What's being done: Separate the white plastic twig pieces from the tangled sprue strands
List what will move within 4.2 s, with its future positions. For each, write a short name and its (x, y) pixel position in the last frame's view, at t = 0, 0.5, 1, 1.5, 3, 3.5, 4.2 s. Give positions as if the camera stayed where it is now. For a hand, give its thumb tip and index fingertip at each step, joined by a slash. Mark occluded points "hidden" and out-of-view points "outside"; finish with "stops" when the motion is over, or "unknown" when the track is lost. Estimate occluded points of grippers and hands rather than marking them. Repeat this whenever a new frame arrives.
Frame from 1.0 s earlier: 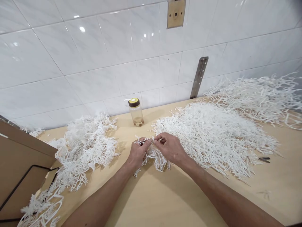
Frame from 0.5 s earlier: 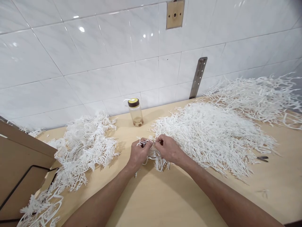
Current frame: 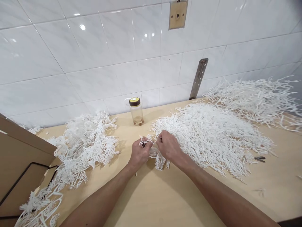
left hand: (153, 142)/(150, 146) (152, 137)/(144, 145) (154, 138)/(149, 143) stops
right hand: (162, 138)/(161, 140) (170, 131)/(166, 129) (154, 141)/(154, 142) (157, 142)/(156, 145) (153, 142)/(152, 144) (151, 142)/(152, 146) (151, 143)/(153, 146)

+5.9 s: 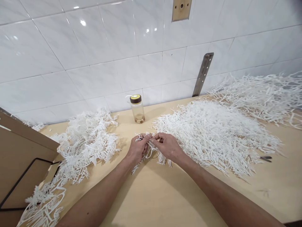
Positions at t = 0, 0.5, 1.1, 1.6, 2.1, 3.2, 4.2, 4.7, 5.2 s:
tangled white plastic sprue strand: (150, 147) (149, 148) (149, 146) (149, 148) (143, 153) (150, 143) (152, 145) (150, 144) (148, 145)
left hand: (153, 133)/(147, 141) (152, 134)/(147, 141) (151, 133)/(145, 140) (153, 134)/(148, 141) (149, 132)/(145, 139) (149, 132)/(150, 128) (153, 134)/(152, 144) (151, 133)/(151, 138) (149, 131)/(148, 137)
right hand: (153, 140)/(153, 144) (151, 143)/(151, 146) (167, 134)/(165, 136) (154, 141)/(153, 144) (149, 147)/(148, 152) (158, 136)/(158, 141) (161, 138)/(158, 141) (158, 137)/(156, 137) (157, 140)/(155, 137)

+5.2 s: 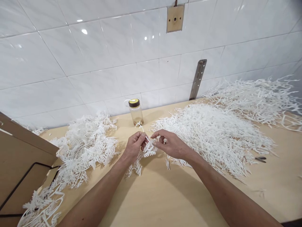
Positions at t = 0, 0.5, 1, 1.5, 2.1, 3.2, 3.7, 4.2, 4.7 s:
tangled white plastic sprue strand: (146, 148) (145, 148) (145, 153) (144, 150) (145, 156) (145, 153) stops
left hand: (147, 133)/(147, 140) (146, 132)/(146, 139) (155, 144)/(151, 146) (151, 140)/(149, 143) (156, 146)/(151, 148) (155, 143)/(153, 145) (158, 146)/(154, 149) (156, 145)/(151, 146) (155, 143)/(151, 145)
right hand: (155, 143)/(153, 140) (156, 144)/(157, 144) (155, 142)/(158, 142) (158, 141)/(164, 142) (155, 142)/(159, 142) (157, 142)/(157, 144) (156, 142)/(156, 140) (155, 140)/(159, 146) (155, 147)/(158, 148)

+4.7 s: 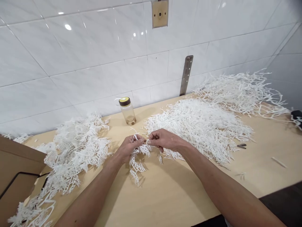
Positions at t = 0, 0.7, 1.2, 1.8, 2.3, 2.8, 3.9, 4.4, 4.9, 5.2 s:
left hand: (146, 140)/(143, 143) (152, 145)/(149, 141) (147, 142)/(145, 143) (149, 143)/(145, 145) (147, 142)/(145, 144) (148, 143)/(146, 145) (147, 141)/(144, 145) stops
right hand: (147, 145)/(150, 145) (146, 138)/(151, 140) (146, 139)/(150, 141) (146, 140)/(149, 143) (149, 136)/(153, 141) (148, 136)/(151, 141) (150, 141)/(152, 145) (149, 142)/(150, 145) (150, 139)/(149, 142) (152, 136)/(151, 140)

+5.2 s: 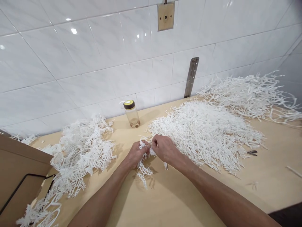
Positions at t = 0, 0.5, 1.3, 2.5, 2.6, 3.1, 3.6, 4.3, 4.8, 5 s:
tangled white plastic sprue strand: (144, 159) (145, 156) (146, 156) (147, 158) (147, 158) (148, 154) (147, 153) (146, 153) (146, 157) (146, 157)
left hand: (153, 146)/(149, 152) (151, 144)/(149, 149) (152, 143)/(150, 150) (151, 143)/(150, 150) stops
right hand: (157, 140)/(156, 144) (160, 137)/(157, 138) (155, 145)/(154, 149) (155, 145)/(154, 149) (155, 146)/(155, 149) (162, 137)/(160, 139) (162, 136)/(164, 138) (163, 132)/(162, 130) (154, 145)/(152, 146) (154, 145)/(153, 148)

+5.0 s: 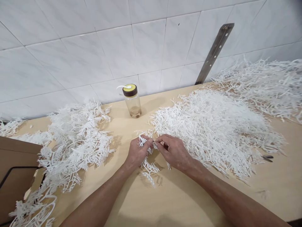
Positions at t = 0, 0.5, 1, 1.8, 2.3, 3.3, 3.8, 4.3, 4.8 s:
tangled white plastic sprue strand: (148, 156) (148, 155) (147, 155) (149, 154) (149, 155) (149, 154) (149, 153) (144, 150) (144, 151)
right hand: (158, 143)/(156, 145) (157, 142)/(156, 143) (159, 142)/(156, 144) (167, 132)/(166, 131) (158, 143)/(156, 146) (157, 141)/(156, 144) (159, 139)/(158, 142) (164, 137)/(164, 138) (158, 140)/(158, 139)

